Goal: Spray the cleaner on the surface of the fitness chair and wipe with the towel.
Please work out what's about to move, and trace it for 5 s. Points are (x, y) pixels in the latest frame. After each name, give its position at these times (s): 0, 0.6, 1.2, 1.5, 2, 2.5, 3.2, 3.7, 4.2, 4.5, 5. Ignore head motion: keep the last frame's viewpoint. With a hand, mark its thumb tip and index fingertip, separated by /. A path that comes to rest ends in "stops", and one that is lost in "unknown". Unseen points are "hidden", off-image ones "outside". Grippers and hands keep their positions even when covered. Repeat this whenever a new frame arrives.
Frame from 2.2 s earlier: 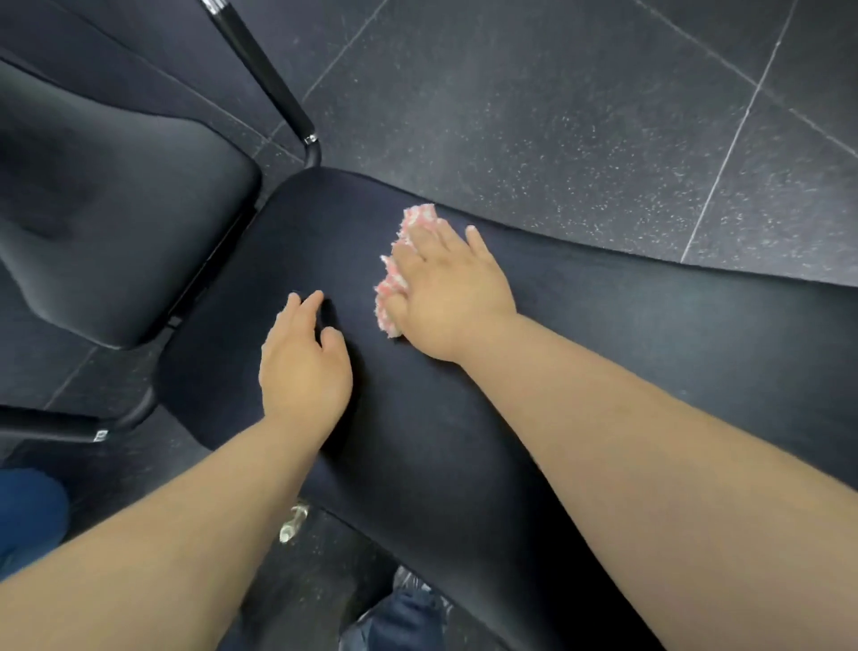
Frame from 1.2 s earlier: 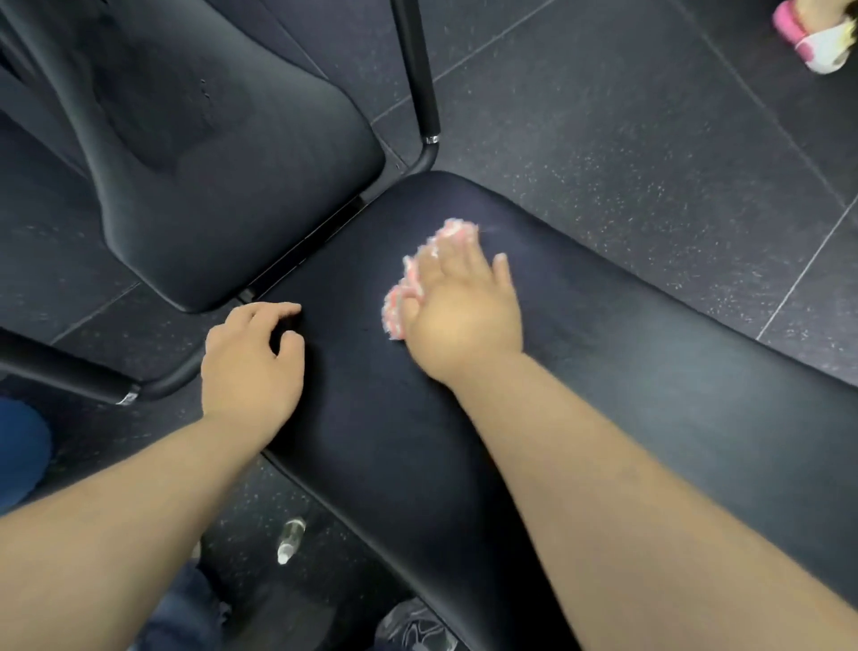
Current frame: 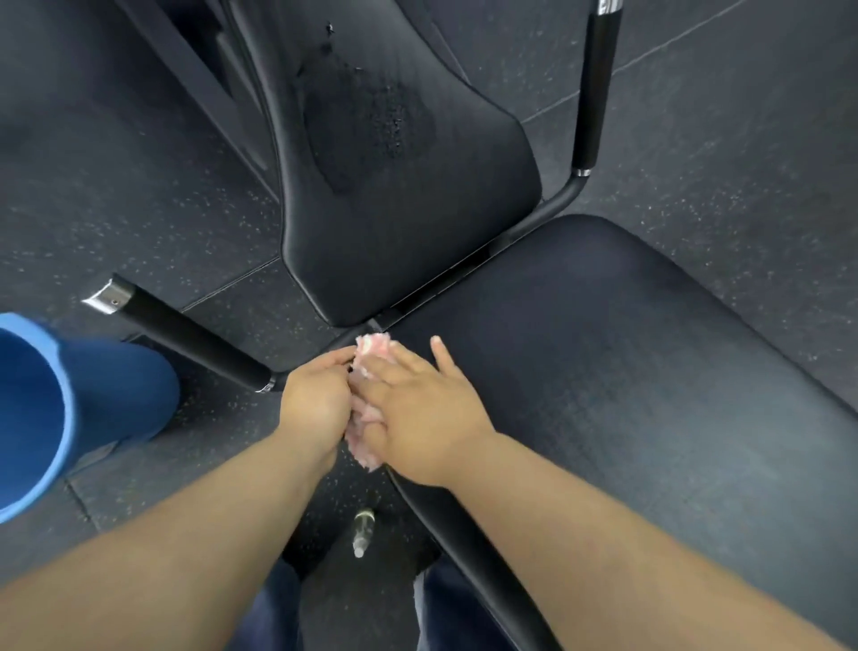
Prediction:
pink and white towel: (366, 400) (396, 354) (548, 237) (510, 272) (634, 286) (500, 317) (648, 346) (637, 389) (394, 376) (464, 281) (437, 430)
left hand: (343, 382)/(367, 353) (343, 361)/(372, 350) (446, 337)/(451, 293) (454, 336)/(456, 289) (476, 335)/(477, 279) (456, 317)/(486, 304) (474, 350)/(469, 301) (434, 377)/(445, 346) (310, 357)/(327, 365) (332, 347)/(353, 360) (374, 389)/(391, 405)
right hand: (362, 413)/(345, 366) (397, 371)/(380, 351) (545, 246)/(548, 230) (509, 278)/(508, 249) (626, 307)/(655, 262) (505, 331)/(500, 280) (661, 375)/(622, 333) (652, 410)/(629, 392) (383, 416)/(383, 395) (439, 301)/(468, 278) (398, 497)/(430, 434)

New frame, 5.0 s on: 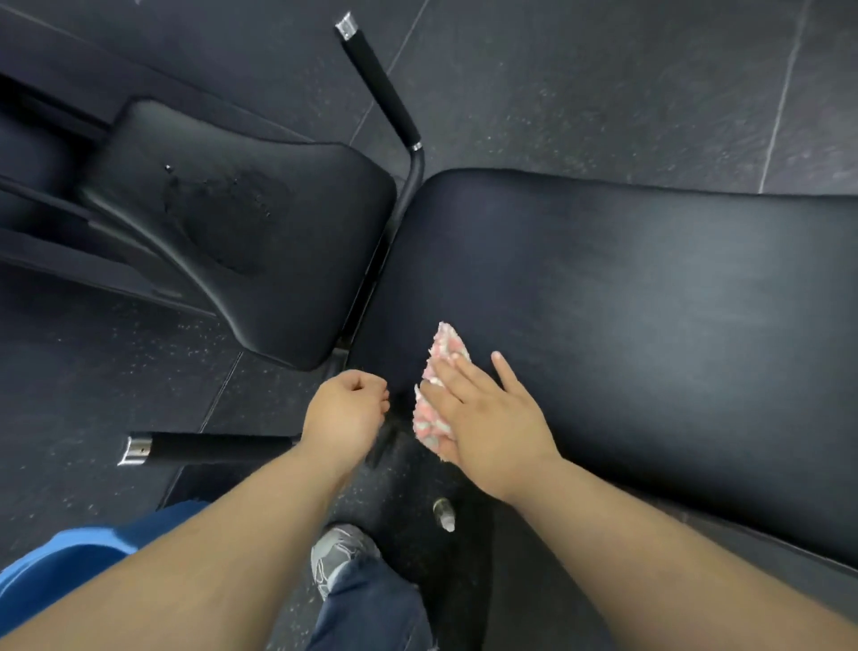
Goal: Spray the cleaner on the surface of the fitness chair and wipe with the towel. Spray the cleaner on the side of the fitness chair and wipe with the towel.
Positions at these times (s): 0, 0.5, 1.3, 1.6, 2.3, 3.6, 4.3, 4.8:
pink and white towel: (437, 385) outside outside (751, 395) outside outside outside (667, 622)
left hand: (373, 385)/(392, 387) (792, 475)/(782, 410) (700, 392)/(717, 381) (681, 396)/(725, 403) outside outside outside (687, 629)/(679, 599)
right hand: (440, 447)/(434, 392) outside (844, 460)/outside (734, 424)/(749, 350) outside unknown

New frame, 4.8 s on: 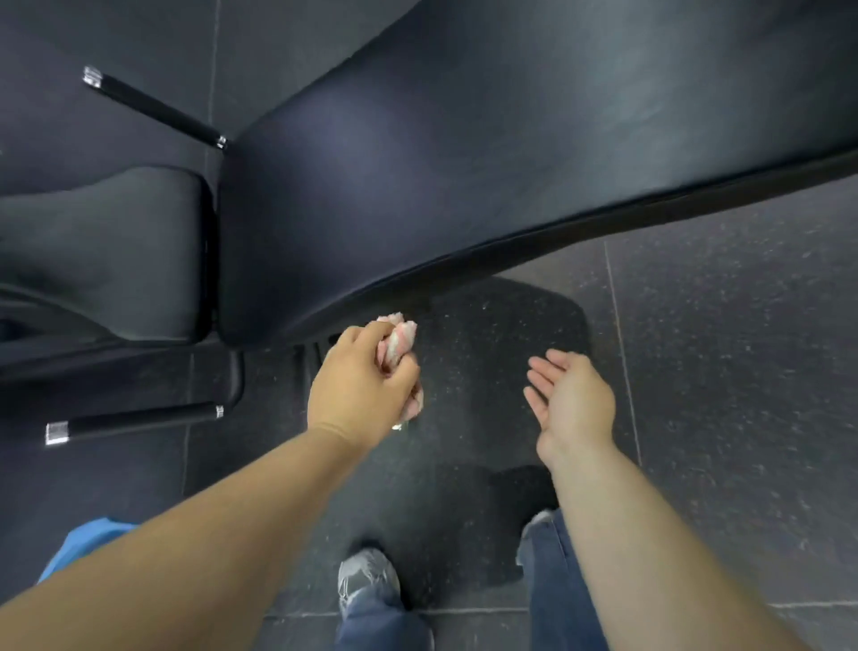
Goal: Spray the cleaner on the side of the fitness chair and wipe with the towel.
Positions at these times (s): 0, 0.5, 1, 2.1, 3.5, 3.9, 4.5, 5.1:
pink and white towel: (399, 357) (358, 455) (351, 444) outside outside (825, 169) (463, 231) (309, 285)
small clear spray bottle: (398, 425) (398, 425) (396, 420) outside outside outside (590, 339) (365, 376)
left hand: (409, 353)/(410, 340) (358, 438)/(370, 446) (354, 424)/(363, 432) outside outside (854, 132)/(848, 145) (469, 200)/(456, 217) (321, 263)/(307, 278)
right hand: (563, 364)/(543, 353) (399, 457)/(389, 416) (382, 412)/(400, 404) outside outside outside (672, 266)/(595, 308) (424, 319)/(367, 350)

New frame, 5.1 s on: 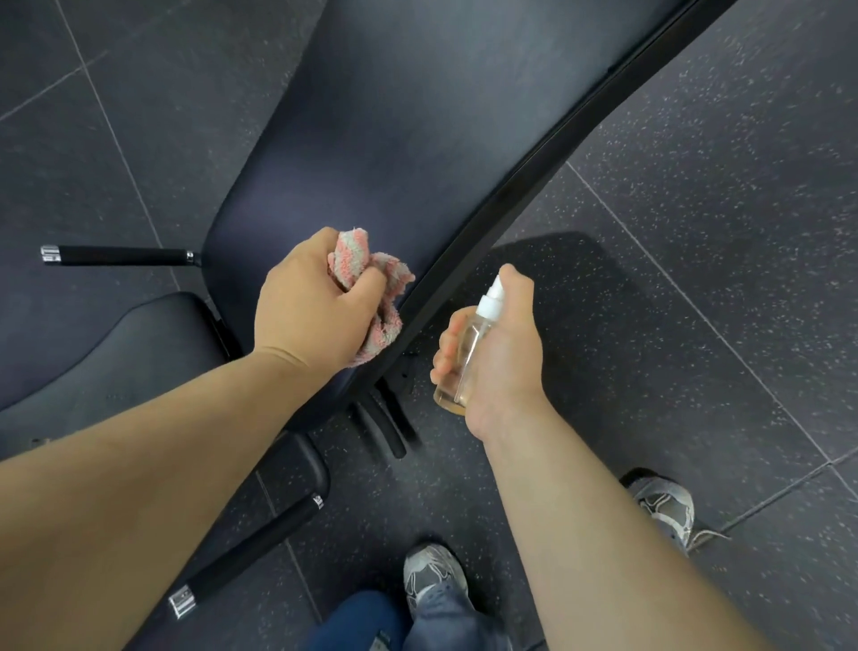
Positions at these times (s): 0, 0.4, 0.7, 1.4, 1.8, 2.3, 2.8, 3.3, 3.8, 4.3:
pink and white towel: (371, 289) (324, 363) (289, 410) (380, 488) (410, 466) (460, 448) outside outside outside outside
small clear spray bottle: (469, 349) (405, 426) (372, 456) (426, 465) (459, 476) stops
left hand: (371, 263)/(367, 280) (322, 341)/(317, 356) (288, 395)/(288, 396) (375, 476)/(371, 485) (416, 446)/(408, 455) (449, 434)/(446, 428) outside outside outside outside
right hand: (493, 268)/(455, 325) (410, 360)/(386, 408) (372, 393)/(354, 443) (407, 467)/(415, 467) (449, 480)/(446, 465) (494, 435)/(491, 423) outside outside outside outside

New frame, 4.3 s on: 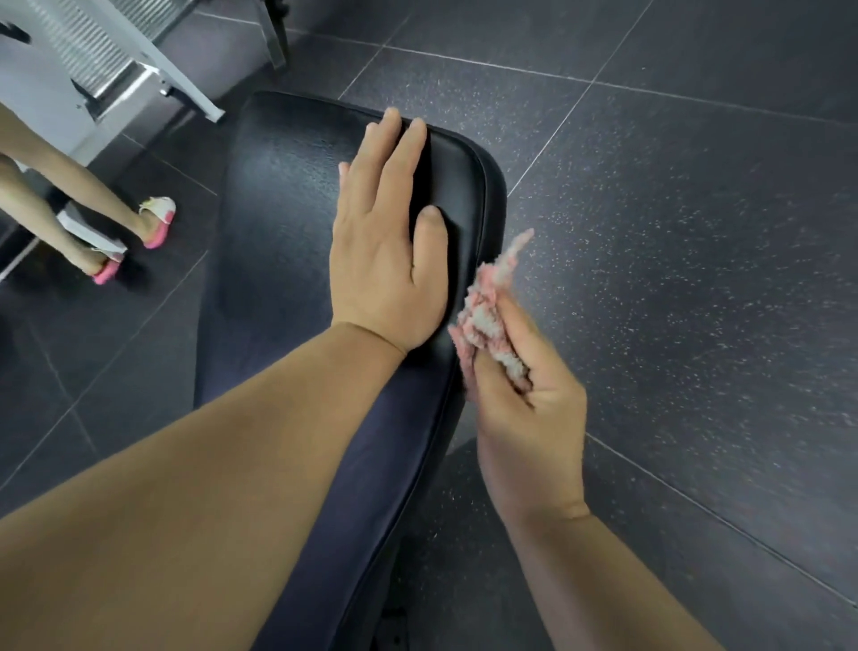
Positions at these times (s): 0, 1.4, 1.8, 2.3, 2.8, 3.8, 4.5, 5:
pink and white towel: (485, 317) (496, 290) (520, 298) (544, 198) (470, 440) (423, 514) (407, 582) (393, 559)
left hand: (419, 203)/(409, 123) (390, 312)/(385, 240) (379, 396)/(378, 335) (408, 286)/(421, 204) (400, 292)/(410, 220) (349, 502)/(355, 442) (336, 552)/(343, 496) (323, 587)/(332, 529)
right hand: (475, 347)/(488, 279) (489, 332)/(501, 242) (504, 315)/(538, 233) (537, 210)/(555, 126) (470, 443)/(469, 383) (416, 526)/(427, 470) (404, 596)/(410, 526) (380, 592)/(374, 529)

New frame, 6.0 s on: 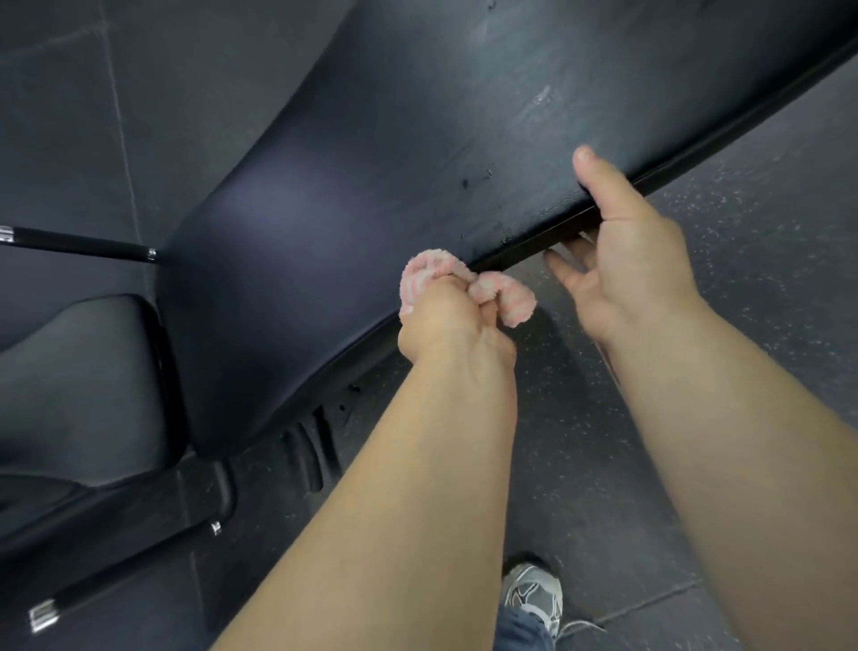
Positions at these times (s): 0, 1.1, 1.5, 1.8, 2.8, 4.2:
pink and white towel: (459, 285) (397, 339) (378, 352) (378, 373) (339, 378) (303, 437)
left hand: (470, 312)/(450, 276) (403, 348)/(392, 335) (394, 359)/(382, 338) (405, 405)/(417, 375) (239, 404)/(270, 335) (176, 445)/(213, 399)
right hand: (568, 150)/(576, 170) (502, 233)/(507, 251) (523, 256)/(525, 267) (380, 375)/(369, 359) (327, 385)/(359, 345) (284, 456)/(316, 408)

